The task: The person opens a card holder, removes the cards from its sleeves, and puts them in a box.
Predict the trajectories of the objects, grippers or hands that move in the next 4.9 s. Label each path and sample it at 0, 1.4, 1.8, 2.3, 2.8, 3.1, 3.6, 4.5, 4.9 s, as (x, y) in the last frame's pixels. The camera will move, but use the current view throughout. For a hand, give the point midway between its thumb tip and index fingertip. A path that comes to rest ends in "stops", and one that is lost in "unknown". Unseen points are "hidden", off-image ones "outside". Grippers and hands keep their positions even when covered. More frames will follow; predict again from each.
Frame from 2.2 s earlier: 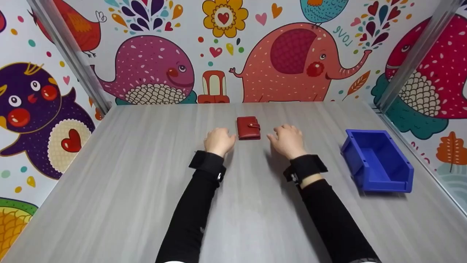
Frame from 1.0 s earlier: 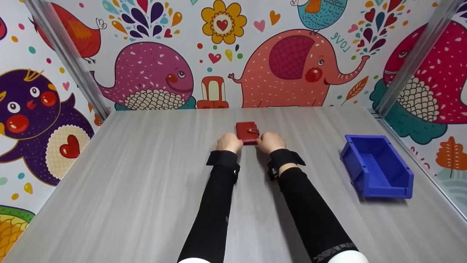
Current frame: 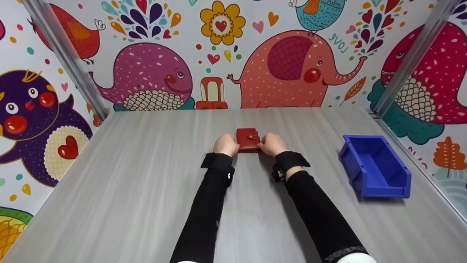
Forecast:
red leather card holder: (248, 140) (254, 166) (254, 170) stops
left hand: (235, 151) (241, 179) (242, 184) stops
right hand: (260, 150) (266, 180) (267, 184) (267, 186) (267, 186) (267, 178) (258, 173) (262, 171) (263, 171)

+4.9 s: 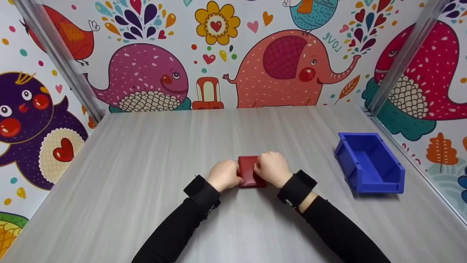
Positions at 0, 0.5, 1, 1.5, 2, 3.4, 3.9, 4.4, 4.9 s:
red leather card holder: (250, 172) (250, 172) (251, 172) (251, 171) (252, 172) (265, 174) (269, 173) (269, 173) (257, 177)
left hand: (239, 184) (238, 184) (238, 184) (238, 184) (238, 185) (262, 174) (263, 176) (262, 176) (254, 172)
right hand: (260, 170) (259, 169) (267, 166) (276, 170) (278, 172) stops

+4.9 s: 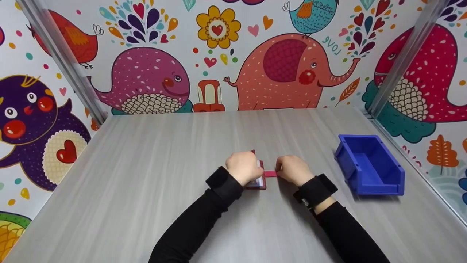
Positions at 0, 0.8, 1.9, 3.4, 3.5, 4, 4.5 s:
red leather card holder: (257, 178) (248, 175) (242, 175) stops
left hand: (254, 173) (232, 170) (215, 180) stops
right hand: (279, 175) (279, 175) (279, 175) (279, 175) (279, 175) (273, 172) (261, 173)

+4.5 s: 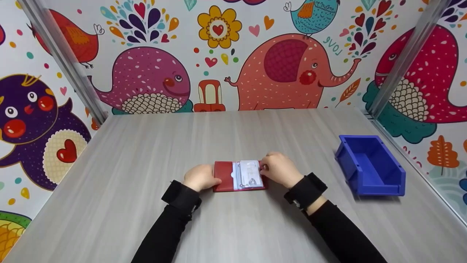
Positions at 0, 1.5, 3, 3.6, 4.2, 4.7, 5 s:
left hand: (216, 184) (215, 181) (234, 177) (237, 179) stops

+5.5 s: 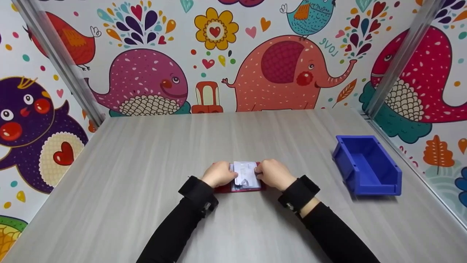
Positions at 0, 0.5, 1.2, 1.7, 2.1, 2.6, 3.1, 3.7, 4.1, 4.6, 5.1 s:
white VIP card: (243, 174) (238, 173) (231, 169) (237, 158) (241, 156) (240, 157) (241, 157) (244, 158) stops
left hand: (233, 178) (226, 179) (219, 175) (225, 167) (229, 165) (228, 165) (230, 166) (233, 166) (234, 168) stops
right hand: (257, 180) (259, 180) (259, 180) (258, 180) (257, 179) (259, 168) (258, 161) (254, 168) stops

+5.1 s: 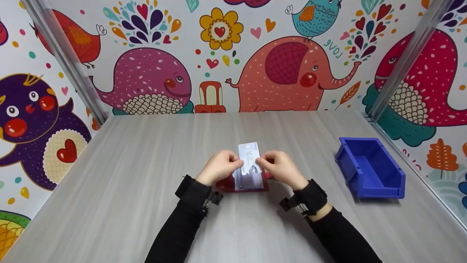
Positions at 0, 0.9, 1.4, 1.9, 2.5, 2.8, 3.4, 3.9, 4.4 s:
white VIP card: (250, 158) (271, 152) (301, 145) (332, 143) (361, 147) (368, 152) (368, 159) (370, 177) (370, 177)
left hand: (239, 169) (224, 165) (218, 172) (216, 175) stops
right hand: (259, 167) (280, 159) (310, 153) (341, 151) (370, 155) (379, 157) (381, 166) (380, 162) (370, 156)

